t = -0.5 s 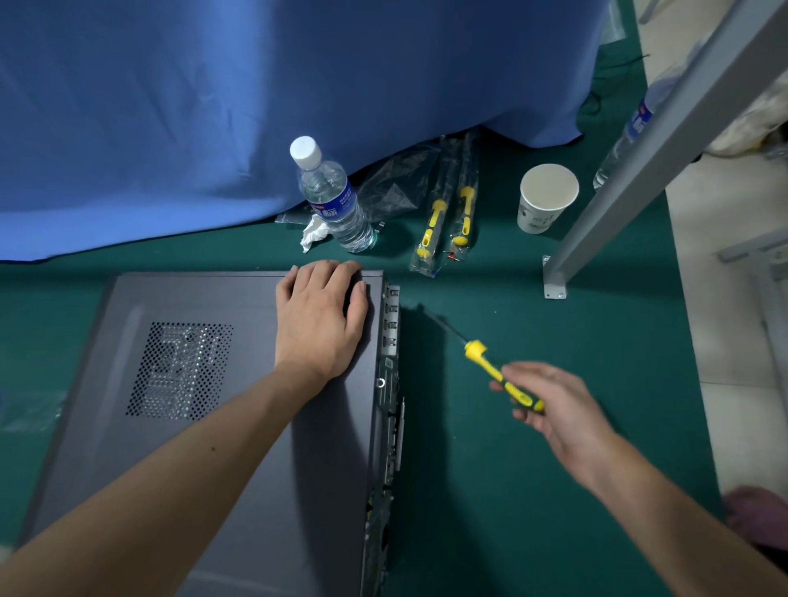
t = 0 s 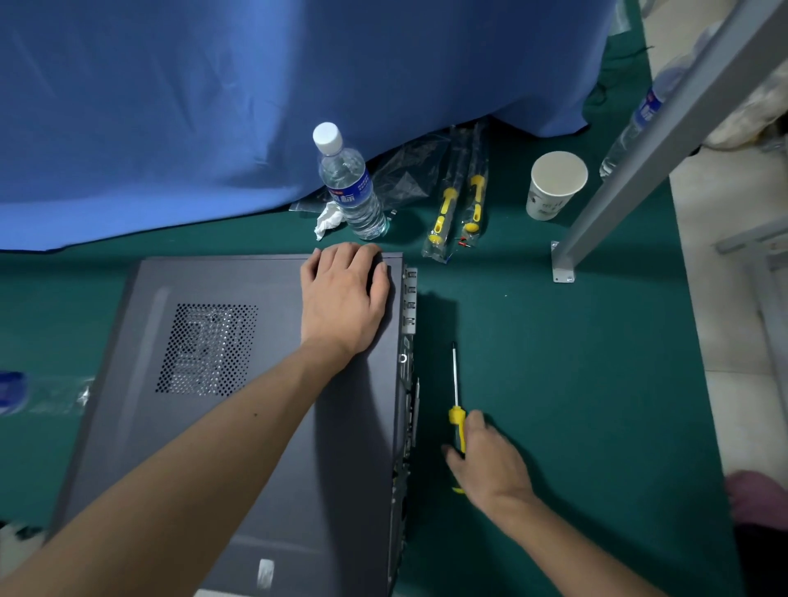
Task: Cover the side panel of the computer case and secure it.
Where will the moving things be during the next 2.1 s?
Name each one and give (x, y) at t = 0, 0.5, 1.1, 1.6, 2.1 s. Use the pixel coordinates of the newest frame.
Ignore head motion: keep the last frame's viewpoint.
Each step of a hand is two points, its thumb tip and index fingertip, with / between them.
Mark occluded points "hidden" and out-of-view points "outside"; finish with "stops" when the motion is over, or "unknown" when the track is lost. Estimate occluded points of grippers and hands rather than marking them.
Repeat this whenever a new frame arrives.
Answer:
dark gray computer case: (252, 421) (252, 421) (229, 427) (231, 411) (202, 427)
left hand: (376, 263)/(374, 256) (358, 307)/(349, 259) (128, 449)/(92, 411) (137, 426)/(104, 396) (109, 493)/(88, 436)
right hand: (446, 438)/(467, 437) (363, 418)/(411, 365) (326, 482)/(398, 421) (329, 474)/(397, 414) (302, 536)/(379, 465)

